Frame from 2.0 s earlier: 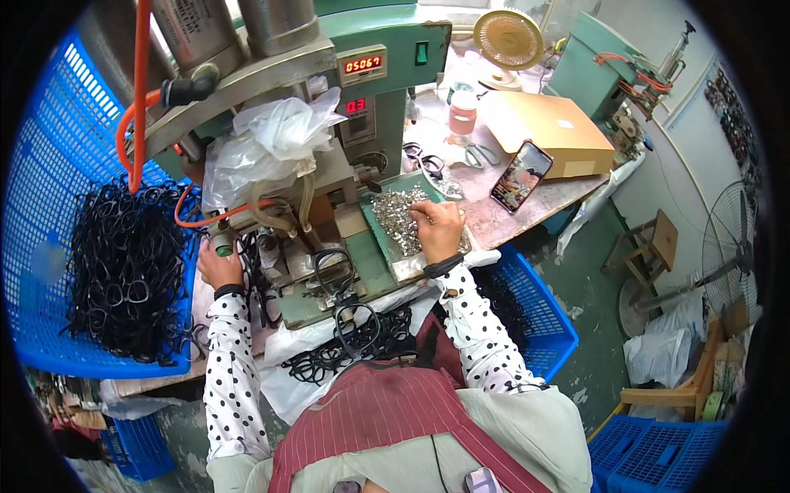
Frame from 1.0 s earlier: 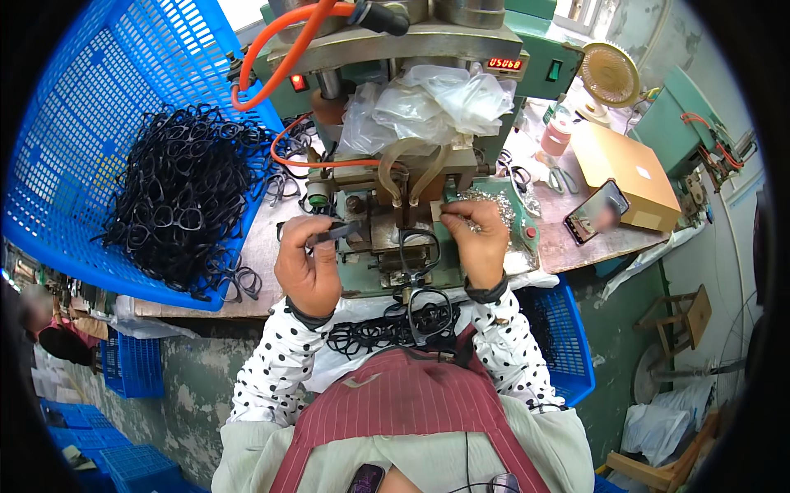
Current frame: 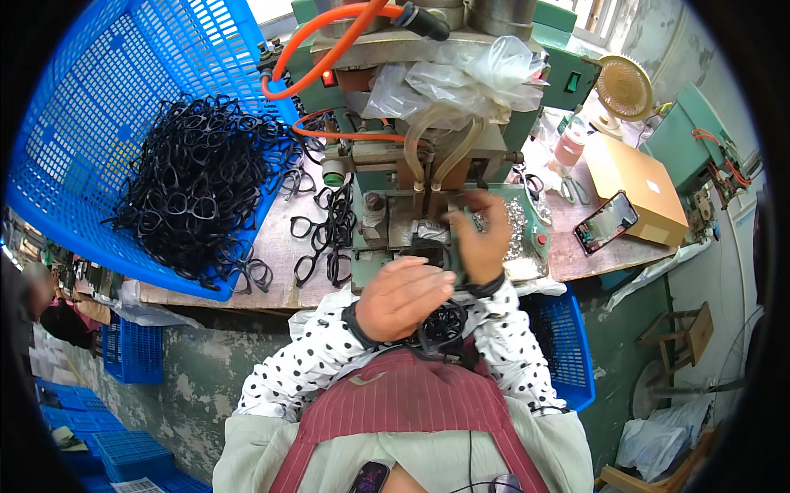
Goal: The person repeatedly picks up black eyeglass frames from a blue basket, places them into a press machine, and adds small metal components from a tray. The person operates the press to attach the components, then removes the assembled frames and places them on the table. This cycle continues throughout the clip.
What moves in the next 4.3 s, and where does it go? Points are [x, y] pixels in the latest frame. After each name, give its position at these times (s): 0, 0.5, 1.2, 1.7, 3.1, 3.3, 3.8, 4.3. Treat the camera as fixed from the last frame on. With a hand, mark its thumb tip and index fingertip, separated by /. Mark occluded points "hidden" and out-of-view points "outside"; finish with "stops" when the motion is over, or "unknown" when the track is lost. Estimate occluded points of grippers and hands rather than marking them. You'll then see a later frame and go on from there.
black eyeglass frame: [311, 256] [311, 256] [311, 245] [378, 262] hidden [437, 280] [444, 281] [444, 281]
left hand: [429, 299]/[447, 283] [433, 289]/[457, 278] [308, 261]/[305, 255] [380, 266]/[398, 249] unknown
right hand: [451, 214]/[465, 199] [511, 240]/[520, 240] [517, 230]/[520, 225] [503, 218]/[502, 212] [461, 213]/[460, 209] [456, 210]/[454, 211] [450, 202]/[454, 206] [469, 208]/[468, 203]

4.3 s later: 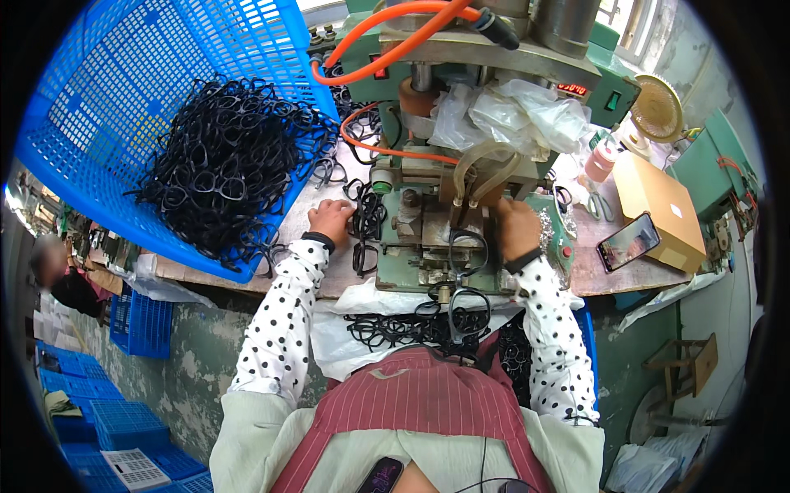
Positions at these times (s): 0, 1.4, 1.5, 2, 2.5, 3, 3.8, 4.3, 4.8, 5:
black eyeglass frame: [344, 214] [462, 277] [469, 282] [469, 281] [468, 284] [468, 284] [468, 284] hidden hidden hidden
black eyeglass frame: hidden [356, 223] [356, 223] [356, 223] [353, 227] [339, 211] [444, 255] [419, 264] [382, 170] [382, 170]
left hand: [343, 227]/[352, 218] [455, 297]/[479, 283] [459, 295]/[486, 282] [460, 299]/[484, 284] [360, 242]/[349, 242] [338, 221]/[332, 216] [457, 292]/[475, 272] [425, 272]/[434, 252] [379, 178]/[384, 166] [378, 178]/[383, 164]
right hand: [497, 213]/[497, 208] [482, 218]/[499, 198] [534, 214]/[548, 203] [536, 239]/[539, 238] [541, 240]/[544, 235] [531, 245]/[538, 238] [541, 228]/[544, 228] [470, 231]/[484, 217] [451, 229]/[477, 199] [454, 227]/[489, 190]

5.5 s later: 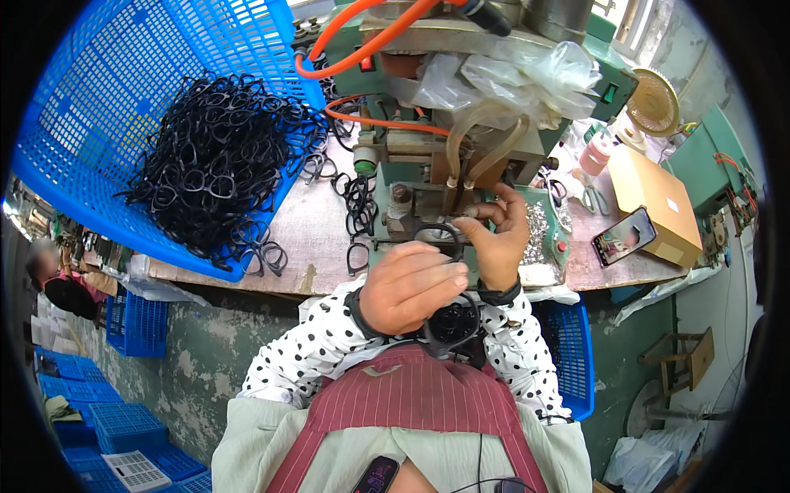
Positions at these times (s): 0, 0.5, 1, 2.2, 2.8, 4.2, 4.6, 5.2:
black eyeglass frame: [444, 283] [368, 171] [369, 160] [463, 280] stops
bunch of black eyeglass frames: [413, 328] [413, 328] [413, 328] [413, 328] [413, 328] [422, 300] hidden hidden
tangled heap of black eyeglass frames: [206, 182] [206, 182] [206, 182] [206, 182] [206, 182] [206, 182] [206, 182] [238, 163]
left hand: [440, 290]/[463, 275] [371, 183]/[377, 167] [369, 175]/[376, 163] [440, 293]/[464, 276] [358, 378]/[363, 369] [339, 330]/[339, 309] [214, 192]/[189, 214] [317, 159]/[313, 142]
right hand: [456, 222]/[487, 187] [474, 223]/[476, 213] [456, 226]/[473, 210] [525, 234]/[529, 232] [523, 229]/[527, 230] [532, 226]/[536, 226] [538, 236]/[541, 236] [548, 243]/[550, 241]

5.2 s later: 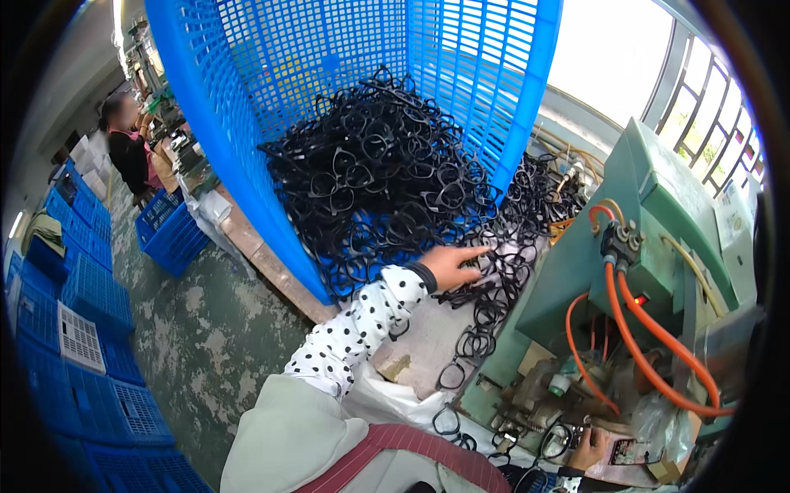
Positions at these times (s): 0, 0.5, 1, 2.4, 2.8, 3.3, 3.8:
black eyeglass frame: hidden hidden hidden hidden hidden [424, 291] [523, 367]
tangled heap of black eyeglass frames: [413, 228] [407, 192] [472, 246] [501, 363] stops
left hand: [476, 265]/[479, 242] [389, 163]/[364, 152] [485, 226]/[483, 201] [400, 317]/[396, 313] [420, 329]/[422, 323] [428, 295]/[425, 271] [517, 370]/[514, 358]
right hand: [589, 428]/[591, 427] [586, 440]/[590, 438] [588, 429]/[589, 431] [585, 422]/[588, 420] [581, 422]/[585, 418] [578, 418]/[586, 412] [552, 409]/[581, 399]

